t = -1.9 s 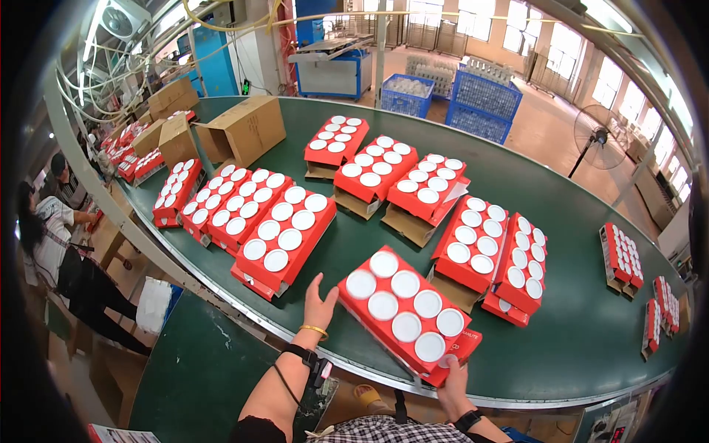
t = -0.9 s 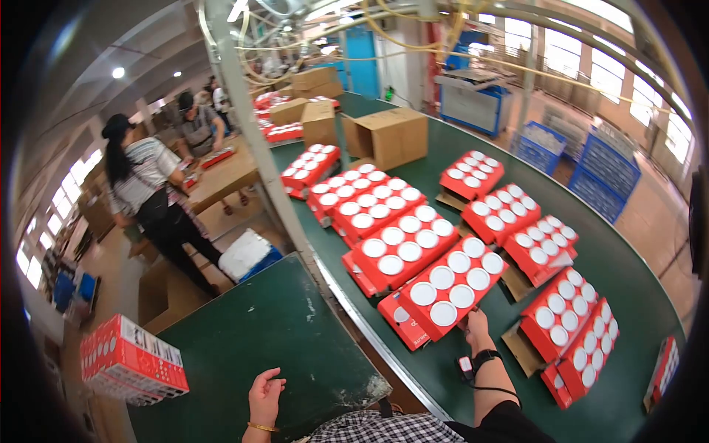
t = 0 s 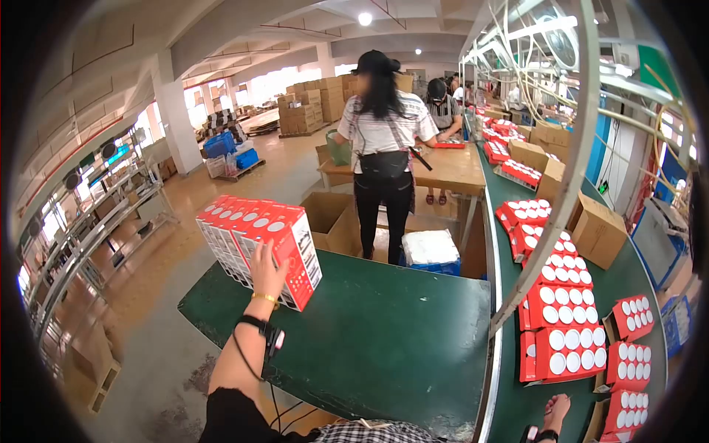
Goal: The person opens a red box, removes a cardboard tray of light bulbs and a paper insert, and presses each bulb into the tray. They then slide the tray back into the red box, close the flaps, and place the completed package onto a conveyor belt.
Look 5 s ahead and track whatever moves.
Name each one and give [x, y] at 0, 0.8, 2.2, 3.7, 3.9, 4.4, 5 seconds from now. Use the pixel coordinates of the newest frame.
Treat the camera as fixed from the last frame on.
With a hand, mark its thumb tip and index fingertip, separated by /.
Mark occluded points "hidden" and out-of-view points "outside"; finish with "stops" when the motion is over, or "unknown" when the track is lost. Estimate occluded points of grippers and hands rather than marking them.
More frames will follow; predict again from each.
red Xanlite product box: [290, 257] [346, 349] [360, 351] [361, 347] stops
small metal blade tool: hidden [345, 378] [366, 372] [365, 359] [357, 360] stops
left hand: [286, 263]/[273, 245] [311, 362]/[306, 339] [326, 373]/[321, 354] [328, 367]/[324, 348] [325, 364]/[320, 343] [322, 363]/[319, 339] [323, 360]/[319, 335]
right hand: [560, 396]/[561, 392] [346, 381]/[347, 379] [366, 375]/[361, 381] [364, 361]/[359, 366] [353, 362]/[351, 369] [352, 360]/[349, 372] [347, 361]/[345, 367]

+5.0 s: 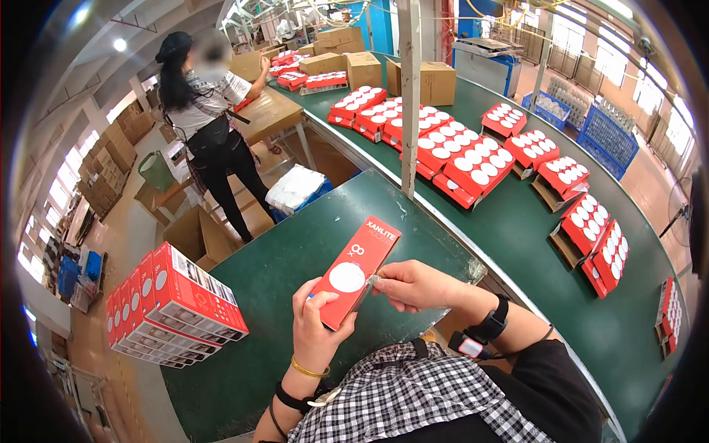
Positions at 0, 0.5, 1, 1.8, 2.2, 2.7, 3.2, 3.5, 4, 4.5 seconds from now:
small metal blade tool: [374, 280] [376, 278] [377, 280] [372, 272] [371, 273] [373, 268] [375, 263] [377, 266] [373, 269] [408, 229]
left hand: [352, 315]/[330, 295] [353, 316]/[332, 294] [355, 318]/[335, 295] [354, 308]/[331, 287] [353, 309]/[330, 288] [358, 307]/[335, 283] [353, 306]/[329, 282] [354, 307]/[332, 284] [355, 307]/[333, 283] [334, 297]/[319, 267]
right hand: [375, 286]/[375, 296] [380, 279]/[376, 289] [384, 280]/[377, 289] [376, 272]/[371, 284] [377, 273]/[373, 287] [369, 303]/[367, 311] [382, 267]/[378, 268] [384, 267]/[380, 274] [375, 274]/[378, 286] [406, 247]/[402, 241]

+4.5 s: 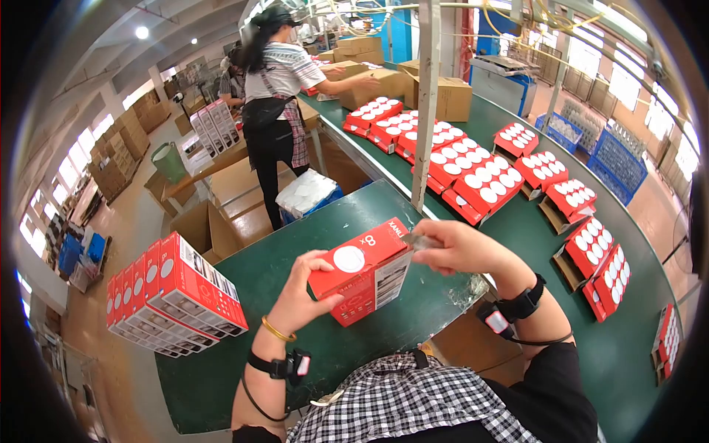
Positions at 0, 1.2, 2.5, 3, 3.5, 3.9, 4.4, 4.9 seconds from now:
red Xanlite product box: [363, 271] [361, 260] [360, 265] [359, 266] [360, 280] [362, 280] [360, 286] [380, 280]
cardboard tray of eight light bulbs: hidden hidden hidden [352, 261] [356, 271] [362, 269] [363, 280] [401, 276]
small metal blade tool: [417, 239] [383, 214] hidden [351, 204] [404, 215] [435, 262] [390, 237] [428, 233]
left hand: [339, 300]/[327, 269] [359, 263]/[350, 251] [345, 285]/[344, 288] [348, 295]/[343, 298] [309, 267]/[295, 260] [289, 256]/[284, 261] [281, 274]/[286, 261] [337, 329]/[341, 325]
right hand: [413, 256]/[409, 251] [387, 235]/[374, 214] [366, 212]/[361, 195] [359, 215]/[357, 202] [401, 228]/[390, 212] [431, 272]/[423, 264] [392, 244]/[382, 227] [424, 253]/[422, 238]

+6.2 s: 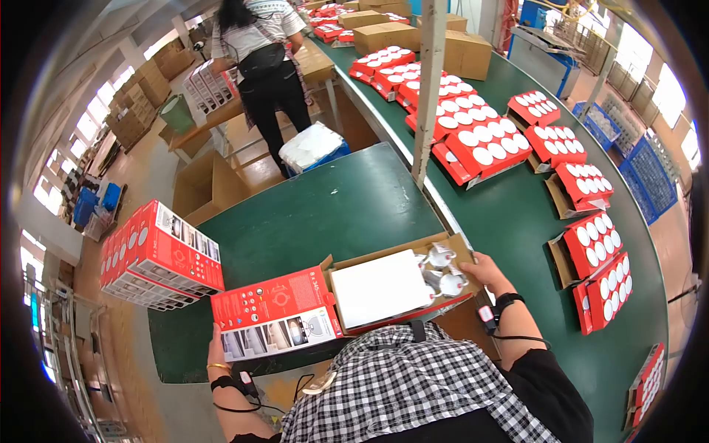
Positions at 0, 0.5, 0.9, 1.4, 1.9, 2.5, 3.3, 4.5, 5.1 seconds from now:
red Xanlite product box: [277, 313] [270, 288] [280, 287] [407, 253] stops
cardboard tray of eight light bulbs: [404, 284] [425, 285] [432, 287] [438, 287] [442, 286] [435, 287] [426, 271] [346, 304] [358, 302]
white paper insert: [380, 288] [380, 288] [380, 288] [422, 296] [417, 299] [269, 319] [266, 319] hidden hidden
small metal blade tool: [473, 257] hidden hidden hidden hidden hidden hidden hidden [431, 262]
left hand: [213, 322]/[230, 322] [208, 334]/[204, 319] [289, 319]/[279, 296] [392, 304]/[377, 283] [391, 289]/[388, 280] [229, 327]/[220, 316] [367, 302]/[361, 304] [290, 341]/[293, 332] [279, 311]/[277, 307]
right hand: [460, 267]/[460, 260] [479, 272]/[483, 262] [487, 274]/[487, 266] [493, 275]/[492, 265] [494, 277]/[492, 267] [491, 275]/[492, 266] [493, 252]/[492, 246] [410, 275]/[417, 261] [422, 265]/[420, 257]

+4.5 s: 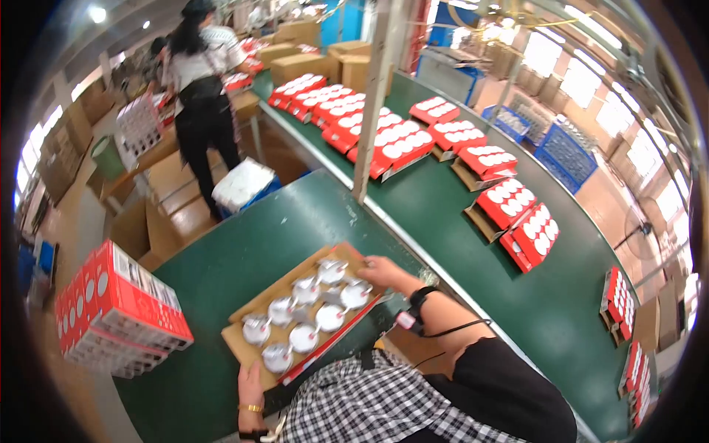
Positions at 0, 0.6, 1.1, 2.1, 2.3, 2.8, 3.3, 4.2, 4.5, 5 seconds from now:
cardboard tray of eight light bulbs: [304, 313] [320, 317] stops
small metal blade tool: hidden [376, 254] [323, 265] [325, 267] [326, 266] [324, 271] [326, 273] [327, 274] hidden hidden
left hand: [255, 363]/[256, 355] [240, 323]/[238, 320] [306, 281]/[306, 280] [312, 313]/[317, 309] [312, 291]/[314, 289] [309, 289]/[308, 289] [312, 292]/[310, 292] [305, 285]/[304, 282] [284, 310]/[283, 309] [283, 311]/[284, 309]
right hand: [359, 273]/[361, 263] [369, 258]/[365, 252] [338, 292]/[327, 281] [339, 293]/[321, 276] [338, 292]/[323, 275] [341, 294]/[329, 289] [344, 297]/[330, 288] [346, 301]/[331, 291] [319, 319]/[304, 315] [320, 320]/[306, 315]

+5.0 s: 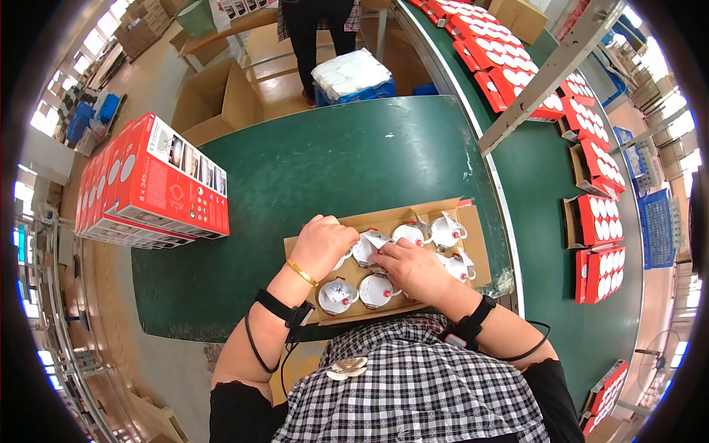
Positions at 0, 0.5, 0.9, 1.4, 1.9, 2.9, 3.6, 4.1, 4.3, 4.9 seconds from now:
left hand: [351, 244]/[353, 242] [305, 252]/[307, 248] [308, 250]/[309, 247] [312, 249]/[310, 246] [314, 297]/[314, 293] [319, 296]/[319, 293] [364, 290]/[363, 289] [367, 291]/[366, 289] [368, 291]/[367, 289] [388, 294]/[389, 289]
right hand: [390, 272]/[377, 260] [348, 282]/[331, 267] [353, 285]/[333, 264] [349, 279]/[333, 263] [355, 313]/[335, 292] [354, 308]/[343, 298] [397, 322]/[391, 306] [397, 322]/[392, 304] [396, 321]/[393, 305] [441, 314]/[435, 300]

